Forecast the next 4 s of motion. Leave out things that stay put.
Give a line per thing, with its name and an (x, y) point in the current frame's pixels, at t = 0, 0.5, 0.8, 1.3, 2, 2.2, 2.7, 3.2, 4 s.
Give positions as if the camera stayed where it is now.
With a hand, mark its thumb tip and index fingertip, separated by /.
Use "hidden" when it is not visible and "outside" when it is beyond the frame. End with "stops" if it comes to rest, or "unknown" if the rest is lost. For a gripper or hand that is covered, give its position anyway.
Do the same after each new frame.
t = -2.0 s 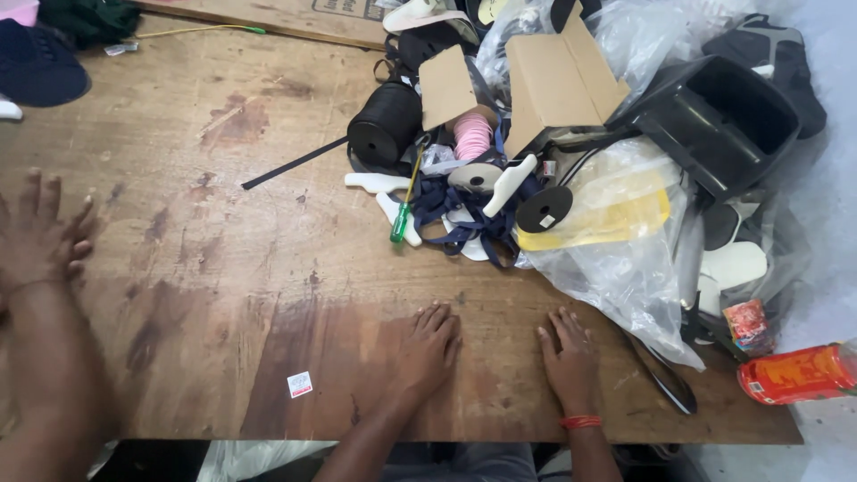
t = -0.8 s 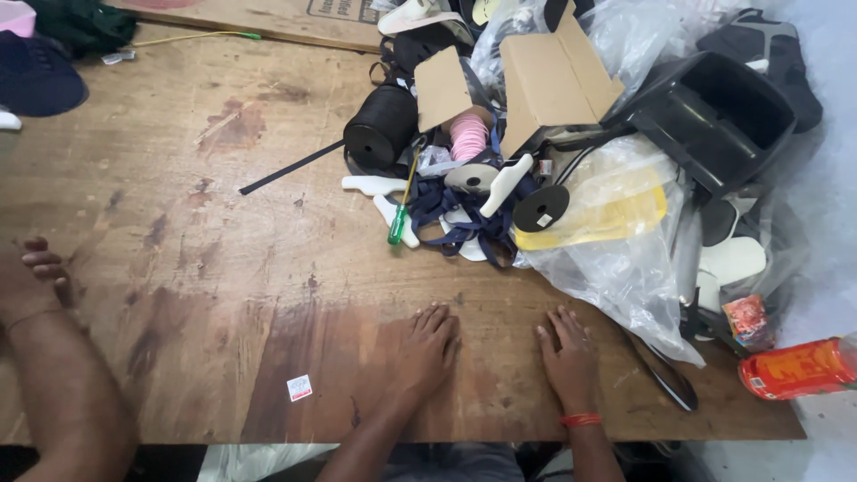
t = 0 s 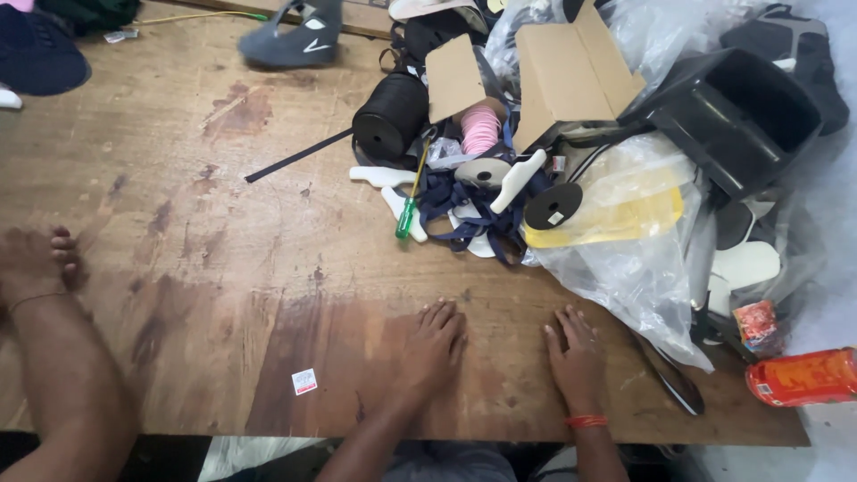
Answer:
green-handled screwdriver: (411, 198) (411, 198) (416, 192) (395, 223) (237, 60) (247, 69) (291, 85) (373, 117) (437, 177)
gray shoe upper with white logo: (295, 42) (295, 42) (295, 42) (295, 42) (295, 42) (284, 36) (312, 87) (332, 144) (297, 169)
left hand: (464, 337)/(461, 315) (443, 301)/(443, 288) (416, 227)/(404, 211) (386, 244)/(378, 244) (235, 75)/(222, 81) (241, 87)/(232, 86) (282, 111)/(279, 118) (359, 146)/(345, 133) (318, 194)/(295, 173)
right hand: (548, 329)/(560, 313) (549, 330)/(560, 314) (552, 329)/(562, 316) (552, 331)/(562, 317) (547, 353)/(561, 336) (553, 369)/(566, 353) (544, 335)/(557, 321) (548, 336)/(561, 323) (549, 323)/(562, 311)

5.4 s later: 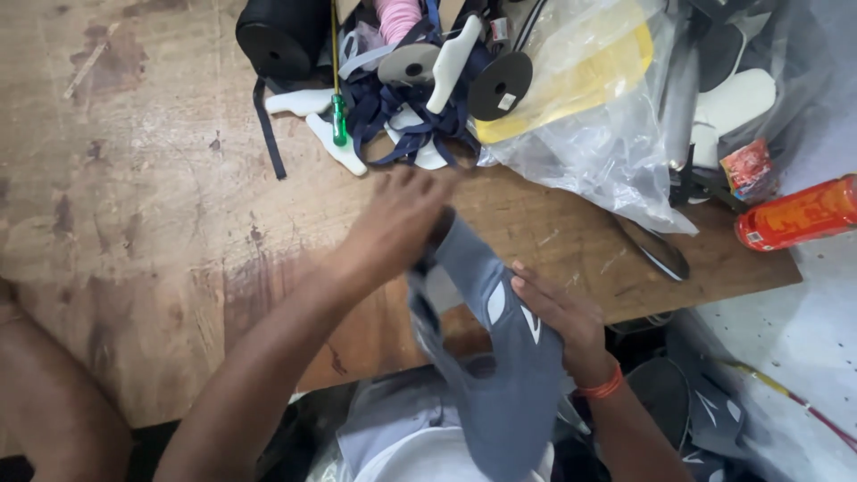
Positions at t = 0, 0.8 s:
gray shoe upper with white logo: (498, 341) (435, 254)
left hand: (411, 213)/(451, 167) (462, 298)/(464, 283)
right hand: (526, 311)/(519, 281) (496, 284)/(490, 270)

